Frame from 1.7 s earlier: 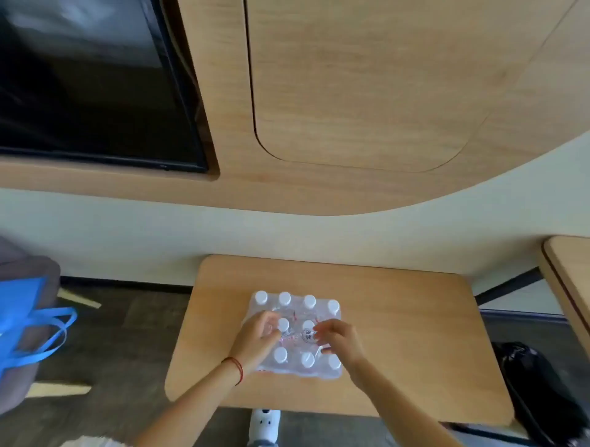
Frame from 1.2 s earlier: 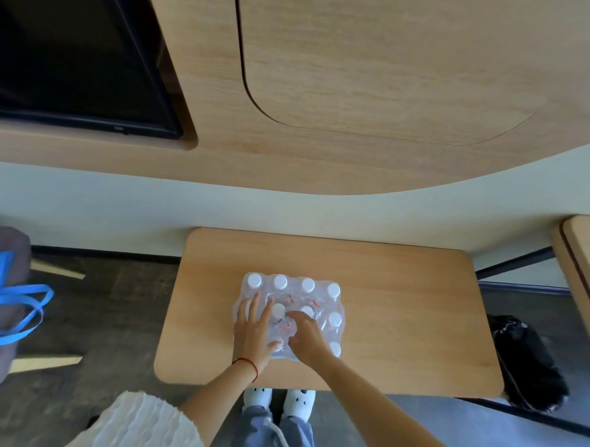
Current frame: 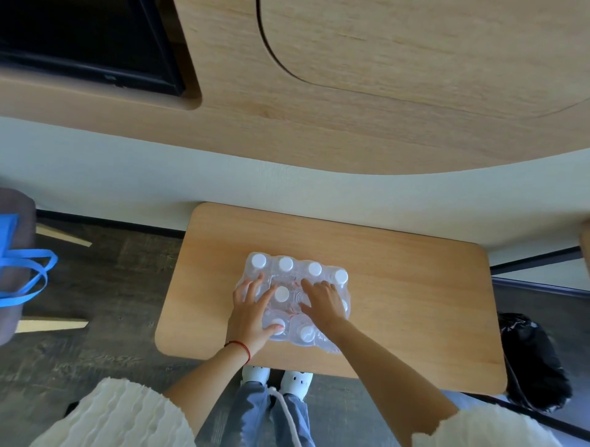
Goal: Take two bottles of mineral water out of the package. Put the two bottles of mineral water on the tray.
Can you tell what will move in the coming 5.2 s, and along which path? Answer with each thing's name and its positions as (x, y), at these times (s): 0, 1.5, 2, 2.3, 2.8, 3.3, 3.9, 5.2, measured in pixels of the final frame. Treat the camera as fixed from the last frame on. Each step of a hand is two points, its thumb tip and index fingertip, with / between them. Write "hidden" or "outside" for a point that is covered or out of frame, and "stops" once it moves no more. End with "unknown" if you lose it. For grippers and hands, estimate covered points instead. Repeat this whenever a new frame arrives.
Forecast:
clear water bottle with white cap: hidden (241, 297) (247, 289) (267, 280) (345, 296) outside outside outside
clear water bottle with white cap: (281, 298) hidden (311, 291) (336, 299) (441, 348) outside outside outside
left hand: (283, 322)/(276, 282) (260, 303)/(259, 279) (269, 297)/(268, 265) (297, 296)/(290, 261) (387, 321)/(376, 286) outside outside outside
right hand: (301, 299)/(303, 282) (271, 295)/(279, 282) (316, 275)/(328, 274) (354, 248)/(350, 255) (524, 277)/(515, 305) outside outside outside

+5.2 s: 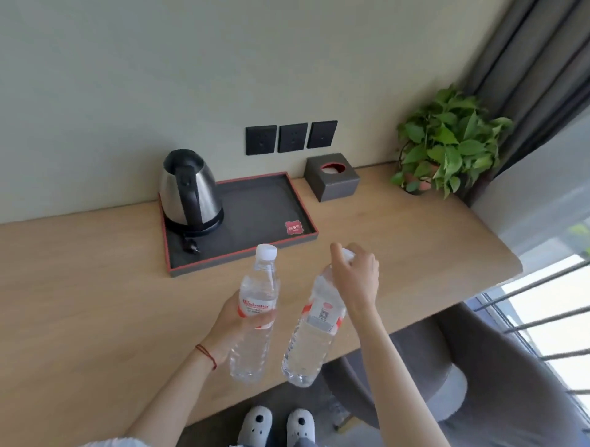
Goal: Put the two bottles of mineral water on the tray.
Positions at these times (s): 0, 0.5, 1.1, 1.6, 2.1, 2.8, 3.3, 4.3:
clear water bottle with white cap: (255, 315) (271, 287) (272, 282) (280, 282) (279, 277) (280, 271) (276, 271) (250, 169)
clear water bottle with white cap: (319, 320) (322, 272) (316, 271) (314, 266) (282, 182) (270, 161) stops
left hand: (275, 317)/(271, 296) (292, 298)/(271, 274) (297, 296)/(270, 270) (289, 252)/(281, 258) (282, 254)/(275, 260) (281, 257)/(275, 261) (292, 265)/(275, 256) (258, 149)/(247, 141)
right hand: (338, 248)/(349, 268) (323, 236)/(325, 247) (309, 253)/(317, 250) (305, 243)/(317, 233) (279, 165)/(283, 159) (269, 136)/(265, 131) (271, 135)/(268, 129) (275, 135)/(271, 130)

